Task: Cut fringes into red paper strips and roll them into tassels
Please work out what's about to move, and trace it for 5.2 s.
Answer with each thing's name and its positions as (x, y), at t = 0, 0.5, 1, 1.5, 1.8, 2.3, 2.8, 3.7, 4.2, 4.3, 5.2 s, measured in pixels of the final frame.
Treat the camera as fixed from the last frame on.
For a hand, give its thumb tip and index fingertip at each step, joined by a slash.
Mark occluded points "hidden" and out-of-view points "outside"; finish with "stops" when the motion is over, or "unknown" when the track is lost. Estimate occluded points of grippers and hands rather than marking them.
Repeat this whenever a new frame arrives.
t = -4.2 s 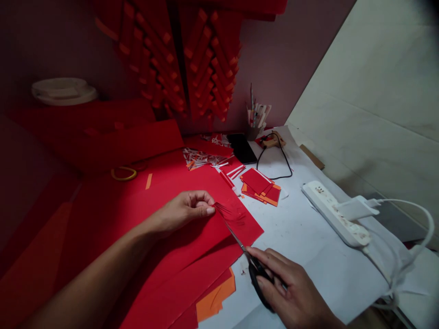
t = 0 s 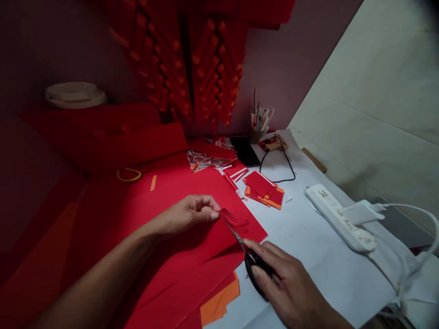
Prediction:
black-handled scissors: (248, 253) (249, 253) (247, 252) (248, 254) (263, 269) (268, 278) (260, 272) (258, 269) stops
right hand: (257, 269)/(240, 247) (257, 270)/(241, 245) (255, 270)/(238, 244) (256, 272)/(238, 247) (268, 286)/(250, 258) (277, 302)/(257, 267) (269, 297)/(250, 263) (268, 296)/(248, 261) (266, 295)/(248, 260) (267, 295)/(247, 260) (266, 287)/(249, 259)

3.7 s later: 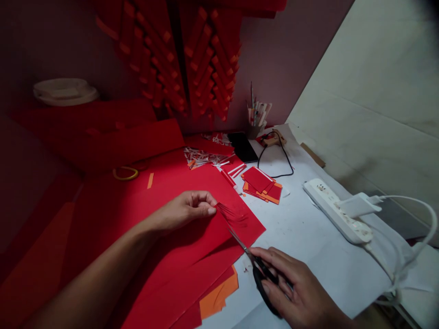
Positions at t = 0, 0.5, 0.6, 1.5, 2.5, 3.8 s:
black-handled scissors: (256, 263) (255, 263) (255, 263) (255, 261) (250, 256) (246, 251)
right hand: (265, 289)/(246, 256) (264, 289)/(245, 255) (264, 289)/(245, 255) (264, 281)/(246, 254) (258, 277)/(242, 249) (254, 269)/(238, 244)

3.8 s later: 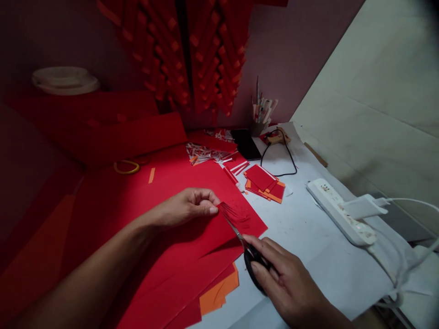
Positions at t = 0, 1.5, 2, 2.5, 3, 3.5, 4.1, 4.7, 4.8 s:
black-handled scissors: (247, 249) (246, 246) (253, 257) (269, 276) (261, 269) (258, 267) stops
right hand: (255, 267)/(239, 242) (253, 261)/(237, 237) (259, 274)/(242, 247) (278, 296)/(258, 264) (271, 294)/(250, 261) (268, 290)/(247, 258) stops

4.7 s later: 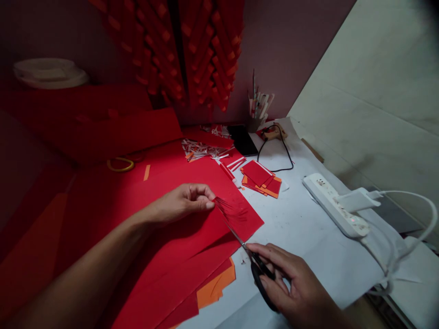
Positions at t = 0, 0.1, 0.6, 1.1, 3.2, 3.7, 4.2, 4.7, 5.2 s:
black-handled scissors: (253, 260) (253, 260) (253, 260) (254, 264) hidden hidden hidden (247, 275) (247, 275)
fringed red paper strip: (227, 207) (227, 207) (227, 207) (227, 199) (208, 223) (209, 222) (210, 225) (212, 229) (213, 228)
left hand: (219, 204)/(212, 205) (219, 203)/(212, 205) (218, 203)/(212, 205) (221, 198)/(213, 199) (200, 220)/(197, 223) (201, 221)/(199, 224) (203, 224)/(197, 224) (204, 231)/(195, 227) (204, 230)/(195, 227)

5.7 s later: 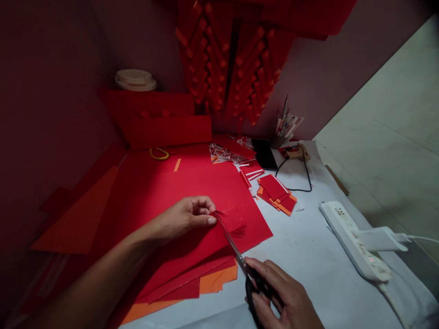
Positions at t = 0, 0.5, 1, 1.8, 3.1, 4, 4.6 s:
fringed red paper strip: (227, 222) (228, 222) (227, 222) (230, 225) (233, 230) stops
left hand: (220, 221)/(212, 217) (222, 221)/(212, 218) (222, 220)/(212, 217) (224, 225)/(214, 221) (227, 229)/(217, 227) (229, 228)/(220, 230) (229, 223)/(221, 228)

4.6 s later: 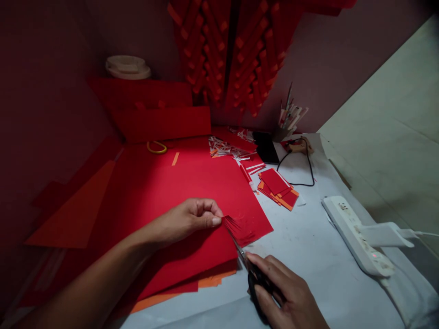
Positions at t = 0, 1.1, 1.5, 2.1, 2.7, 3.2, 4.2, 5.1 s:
fringed red paper strip: (234, 227) (236, 228) (231, 222) (224, 210) (226, 211) (226, 212) (226, 213) (229, 217)
left hand: (228, 219)/(219, 224) (228, 222)/(223, 226) (224, 217)/(217, 219) (216, 203)/(209, 207) (219, 205)/(210, 209) (220, 206)/(211, 210) (219, 207)/(210, 211) (222, 209)/(212, 216)
right hand: (259, 286)/(244, 257) (260, 287)/(246, 258) (259, 291)/(243, 261) (262, 299)/(245, 264) (259, 297)/(241, 263) (259, 293)/(242, 262) stops

